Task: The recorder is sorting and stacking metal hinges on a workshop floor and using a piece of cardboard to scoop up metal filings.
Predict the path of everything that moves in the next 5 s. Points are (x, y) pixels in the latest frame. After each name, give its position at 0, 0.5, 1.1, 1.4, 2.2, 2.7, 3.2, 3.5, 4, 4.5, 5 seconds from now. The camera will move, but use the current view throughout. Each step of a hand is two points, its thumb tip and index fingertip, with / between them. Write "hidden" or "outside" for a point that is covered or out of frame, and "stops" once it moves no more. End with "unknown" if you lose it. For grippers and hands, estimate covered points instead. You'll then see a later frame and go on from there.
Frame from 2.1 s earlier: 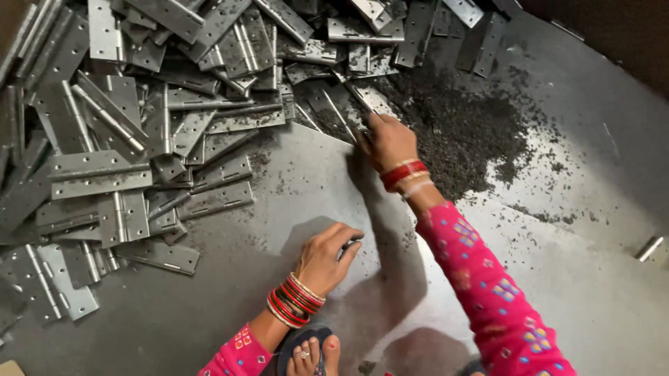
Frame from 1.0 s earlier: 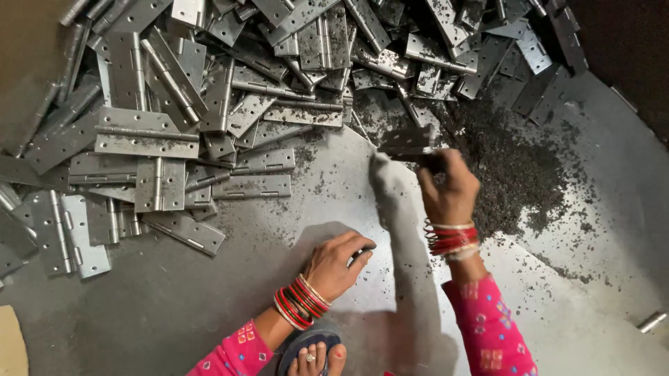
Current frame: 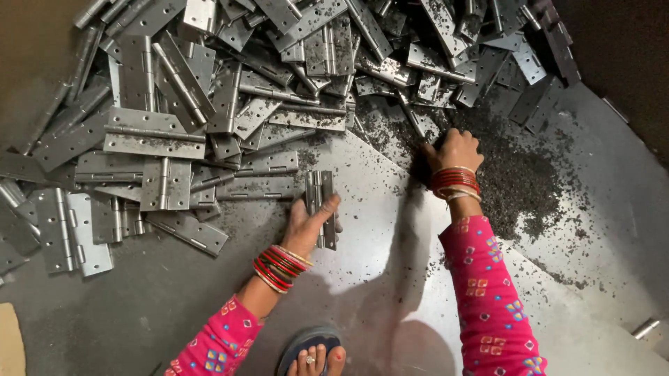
folded steel hinge: (424, 125) (419, 121) (454, 125) (417, 175) (391, 160) (420, 118) (423, 160) (486, 157) (509, 202) (437, 212) (454, 187)
pile of dark metal filings: (504, 175) (504, 175) (504, 175) (504, 175) (504, 175) (497, 155) (510, 155) (509, 154) (518, 161) (508, 169) (514, 159)
left hand: (331, 197)/(327, 202) (340, 208)/(328, 204) (341, 208)/(327, 207) (342, 211)/(328, 207) (344, 212)/(335, 210) (345, 216)/(336, 212) stops
right hand: (424, 145)/(448, 139) (421, 146)/(449, 132) (470, 128)/(475, 126) (429, 174)/(434, 166) (392, 174)/(405, 171) (421, 129)/(432, 132) (434, 173)/(434, 169) (483, 167)/(496, 175) (511, 215)/(517, 214) (444, 224)/(446, 217) (454, 190)/(464, 188)

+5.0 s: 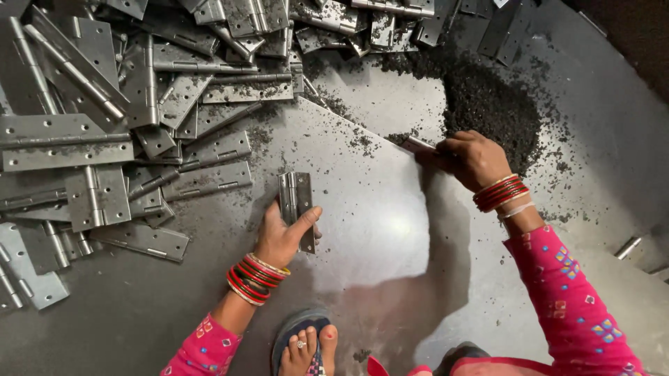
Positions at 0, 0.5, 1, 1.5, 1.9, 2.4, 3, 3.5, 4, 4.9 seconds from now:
folded steel hinge: (429, 153) (421, 140) (396, 80) (450, 56) (504, 107) (500, 138) (501, 194) (454, 190) (466, 182) (442, 190)
pile of dark metal filings: (491, 110) (493, 111) (489, 113) (506, 121) (489, 119) (526, 113) stops
left hand: (316, 208)/(307, 203) (317, 207)/(308, 205) (318, 209)/(310, 204) (318, 209)/(310, 205) (318, 209)/(310, 206) (316, 204)/(309, 203) (315, 204)/(307, 201) (308, 196)/(305, 197) (311, 196)/(306, 197) (302, 199)/(298, 202)
right hand: (432, 155)/(442, 151) (435, 141)/(442, 135) (400, 90)/(414, 87) (448, 49)/(467, 55) (490, 120)/(499, 123) (505, 151)/(515, 146) (512, 209)/(511, 199) (456, 210)/(476, 200) (469, 196)/(474, 187) (438, 199)/(454, 187)

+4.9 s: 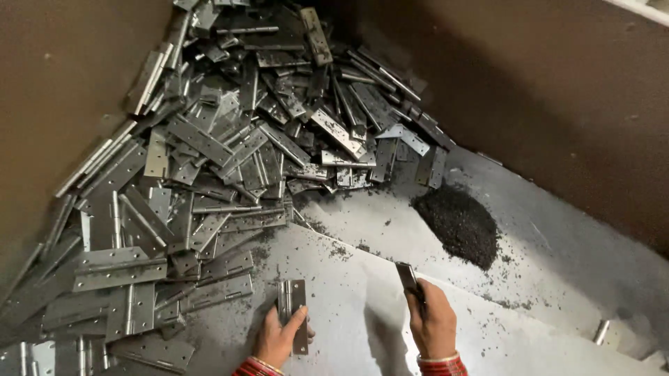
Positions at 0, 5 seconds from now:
left hand: (304, 308)/(301, 313) (381, 9)/(364, 15)

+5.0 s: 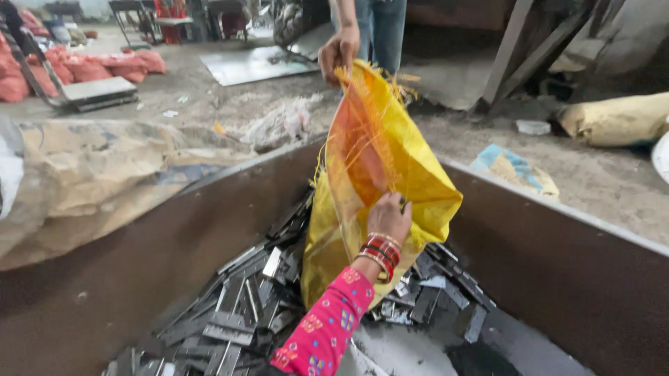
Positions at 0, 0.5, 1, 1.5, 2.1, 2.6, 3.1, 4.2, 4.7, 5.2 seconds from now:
folded steel hinge: hidden hidden outside outside (486, 315) (434, 314) hidden hidden hidden hidden
yellow woven sack: (376, 183) (377, 189) (405, 169) (364, 163) (420, 264) (410, 272) (402, 276) (387, 322) (391, 338) (379, 336)
left hand: (411, 204)/(402, 205) (412, 203)/(403, 209) (411, 179)/(400, 187) (338, 184)/(329, 169) (394, 260)/(400, 250) (394, 266)/(398, 261) (371, 247)/(380, 246) (387, 284)/(398, 286) (424, 356)/(411, 328) (386, 339)/(391, 331)

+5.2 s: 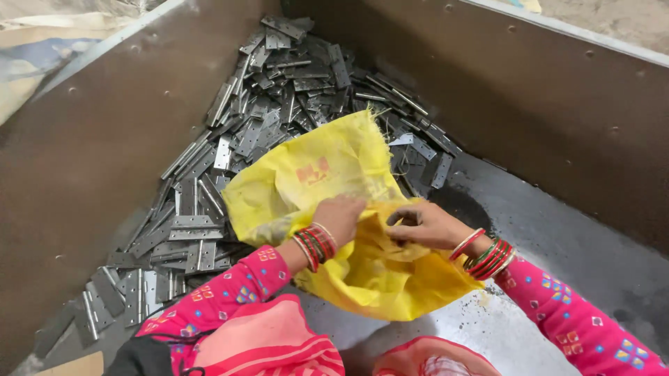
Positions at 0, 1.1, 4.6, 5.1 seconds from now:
yellow woven sack: (345, 219) (309, 223) (519, 61) outside
left hand: (353, 220)/(358, 211) (325, 258)/(315, 247) (485, 55)/(515, 8) (426, 119)/(446, 87)
right hand: (395, 224)/(396, 224) (418, 226)/(425, 212) (565, 119)/(564, 119) (467, 150)/(479, 157)

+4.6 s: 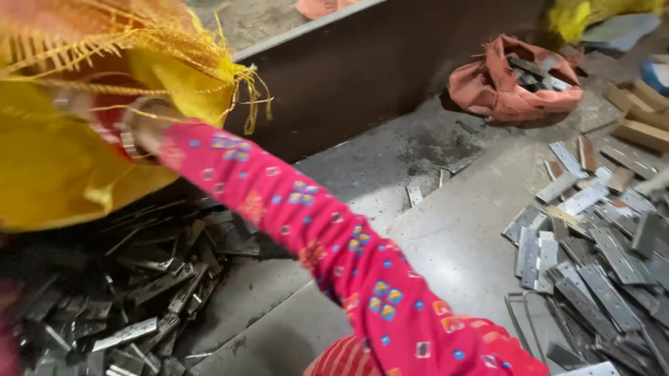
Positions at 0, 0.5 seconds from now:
yellow woven sack: (104, 110) (50, 26)
left hand: (70, 131)/(31, 83) (108, 212)/(81, 179)
right hand: (199, 110)/(202, 109) (179, 190)/(197, 183)

